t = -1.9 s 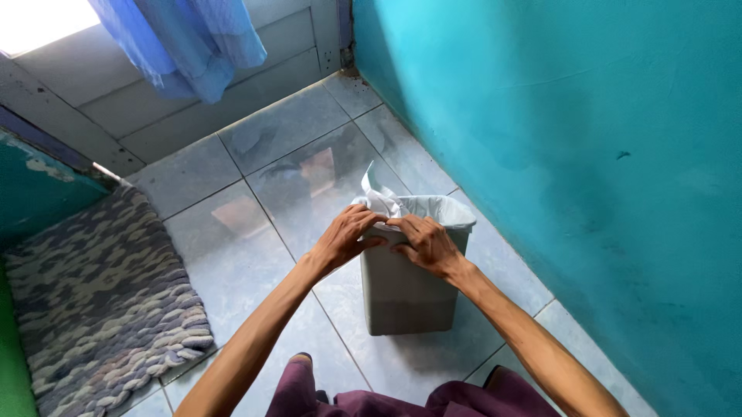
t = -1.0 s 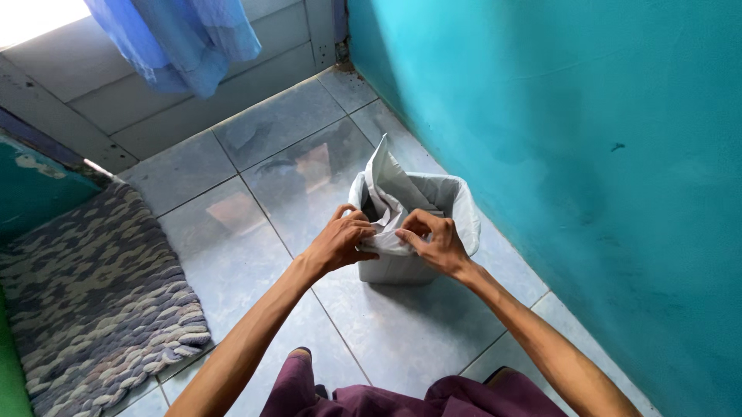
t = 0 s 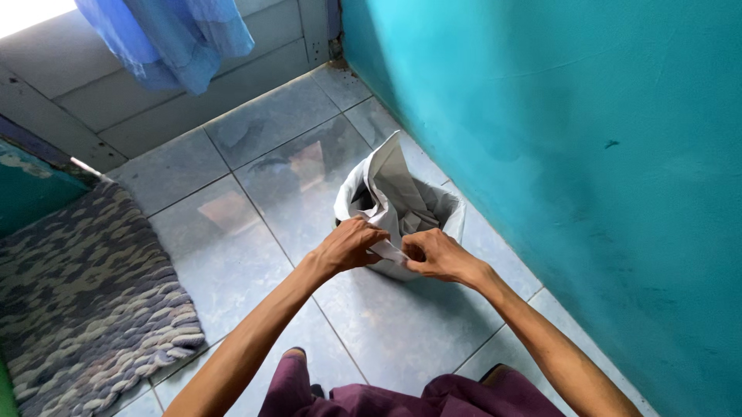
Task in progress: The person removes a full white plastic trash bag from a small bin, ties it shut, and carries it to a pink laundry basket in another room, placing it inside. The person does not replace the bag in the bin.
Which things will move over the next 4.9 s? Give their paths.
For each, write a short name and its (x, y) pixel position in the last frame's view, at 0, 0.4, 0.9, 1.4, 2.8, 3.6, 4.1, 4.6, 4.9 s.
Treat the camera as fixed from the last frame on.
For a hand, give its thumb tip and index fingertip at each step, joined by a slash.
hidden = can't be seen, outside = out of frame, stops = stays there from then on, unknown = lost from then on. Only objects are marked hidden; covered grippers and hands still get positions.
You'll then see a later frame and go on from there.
small grey trash bin: (400, 226) (383, 242) (383, 274) (385, 271) (400, 225) (400, 225) (394, 224) stops
white plastic trash bag: (403, 222) (399, 201) (394, 211) (399, 208) (405, 223) (405, 225) (401, 220) stops
left hand: (376, 256)/(385, 242) (384, 225)/(384, 197) (382, 231)/(370, 214) (387, 226)/(379, 203) (396, 268)/(388, 256) (385, 264)/(398, 263) (398, 266)/(401, 255) (394, 270)/(394, 253) (399, 272)/(392, 254)
right hand: (407, 264)/(411, 258) (421, 232)/(417, 218) (414, 231)/(414, 220) (426, 201)/(426, 202) (405, 272)/(409, 262) (419, 271)/(425, 265) (405, 267)/(412, 265) (429, 246)/(432, 245) (415, 264)/(420, 261)

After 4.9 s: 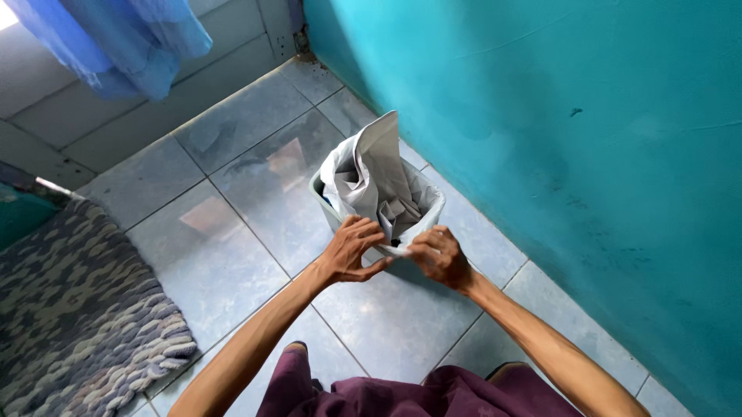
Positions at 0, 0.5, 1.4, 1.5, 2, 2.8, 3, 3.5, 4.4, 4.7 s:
small grey trash bin: (377, 213) (375, 209) (369, 205) (381, 207) (382, 201) (380, 207) (380, 202) (387, 199) (387, 211) (386, 210)
white plastic trash bag: (384, 211) (380, 210) (373, 214) (379, 214) (380, 213) (378, 207) (378, 211) (377, 197) (386, 191) (385, 190)
crumpled white paper: (377, 164) (377, 164) (377, 164) (377, 164) (377, 164) (377, 164) (377, 164) (377, 164) (396, 192) (395, 192)
left hand: (388, 263)/(380, 246) (387, 260)/(379, 231) (348, 258)/(354, 236) (348, 252)/(363, 231) (369, 234)/(368, 220) (347, 202)/(334, 192) (387, 246)/(367, 237) (378, 250)/(367, 227) (358, 241)/(344, 227) (356, 239)/(341, 228)
right hand: (404, 254)/(408, 250) (401, 239)/(405, 233) (393, 231)/(392, 227) (380, 247)/(391, 237) (403, 239)/(402, 235) (406, 244)/(410, 223) (401, 231)/(407, 221) (401, 238)/(402, 227) (403, 214)/(398, 220) (403, 220)/(404, 224)

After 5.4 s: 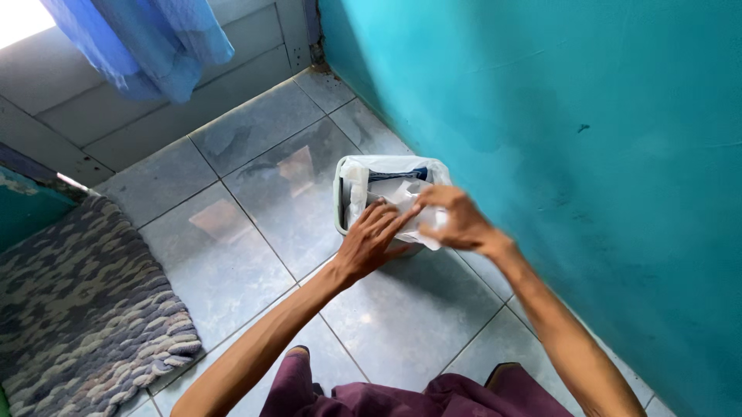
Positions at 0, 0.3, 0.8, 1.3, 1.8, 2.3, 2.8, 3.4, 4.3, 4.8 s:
small grey trash bin: (392, 212) (392, 210) (394, 213) (382, 211) (374, 208) (372, 237) (366, 245) (366, 247) (370, 254) (395, 219)
white plastic trash bag: (392, 191) (392, 194) (395, 193) (382, 195) (376, 194) (385, 179) (377, 175) (378, 176) (393, 189) (390, 184)
left hand: (405, 247)/(413, 214) (402, 245)/(404, 235) (398, 229)/(396, 220) (394, 229)/(391, 214) (384, 247)/(391, 222) (396, 222)/(391, 207) (394, 212)/(384, 197) (396, 218)/(390, 202) (396, 233)/(394, 213) (374, 229)/(376, 213)
right hand: (420, 224)/(415, 217) (442, 224)/(428, 202) (419, 230)/(419, 208) (406, 239)/(409, 230) (420, 250)/(416, 235) (418, 227)/(419, 216) (424, 220)/(422, 213) (430, 214)/(436, 210) (417, 247)/(416, 219) (415, 238)/(398, 223)

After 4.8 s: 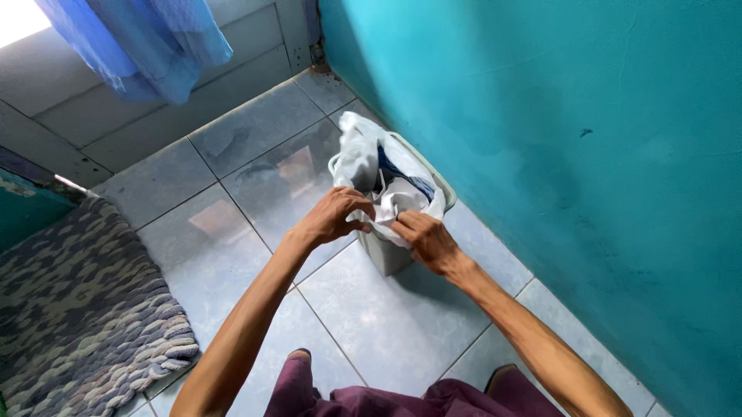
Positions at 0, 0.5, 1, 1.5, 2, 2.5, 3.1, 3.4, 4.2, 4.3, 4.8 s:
left hand: (371, 230)/(373, 215) (359, 230)/(364, 223) (370, 247)/(376, 227) (380, 227)/(373, 220) (365, 224)/(365, 212) (381, 226)/(377, 215) (374, 203)/(367, 196) (347, 195)/(343, 172) (346, 180)/(343, 155) (348, 184)/(340, 155) (357, 208)/(347, 161)
right hand: (413, 239)/(395, 225) (404, 247)/(387, 237) (399, 245)/(390, 225) (406, 220)/(410, 194) (410, 206)/(422, 200) (418, 215)/(423, 209) (427, 192)/(428, 196) (444, 173)/(439, 181) (424, 209)/(430, 205) (435, 192)/(442, 192) (432, 209)/(430, 199)

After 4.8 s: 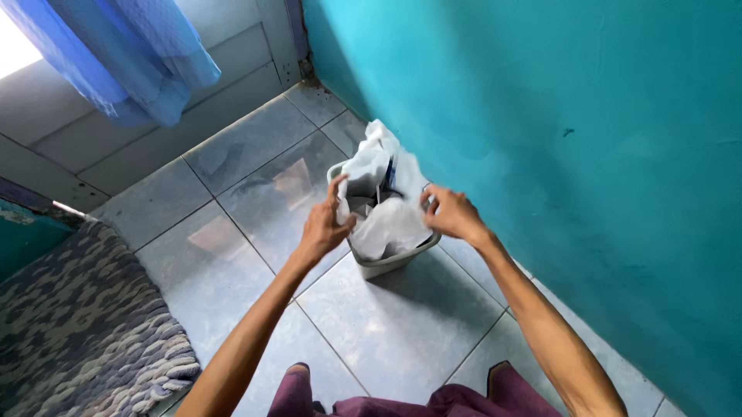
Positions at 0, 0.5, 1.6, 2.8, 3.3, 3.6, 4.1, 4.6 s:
left hand: (353, 216)/(341, 170) (356, 232)/(358, 175) (353, 216)/(343, 166) (380, 210)/(373, 199) (378, 205)/(385, 195) (390, 220)/(383, 185) (383, 202)/(387, 201) (390, 206)/(392, 188)
right hand: (429, 213)/(426, 203) (415, 216)/(424, 180) (421, 211)/(404, 201) (405, 225)/(415, 213) (405, 204)/(403, 187) stops

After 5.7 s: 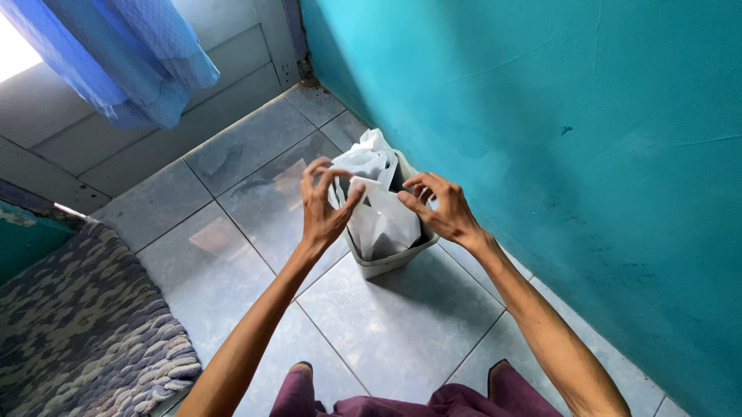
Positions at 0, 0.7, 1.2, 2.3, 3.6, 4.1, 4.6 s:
left hand: (361, 187)/(346, 174) (371, 195)/(334, 151) (346, 161)/(346, 129) (377, 175)/(387, 139) (380, 186)/(375, 155) (377, 148)/(379, 149) (391, 163)/(389, 150)
right hand: (400, 198)/(407, 189) (395, 218)/(408, 210) (398, 199)/(405, 169) (424, 150)/(415, 156) (403, 190)/(407, 184) (370, 201)/(394, 153) (396, 179)/(397, 164)

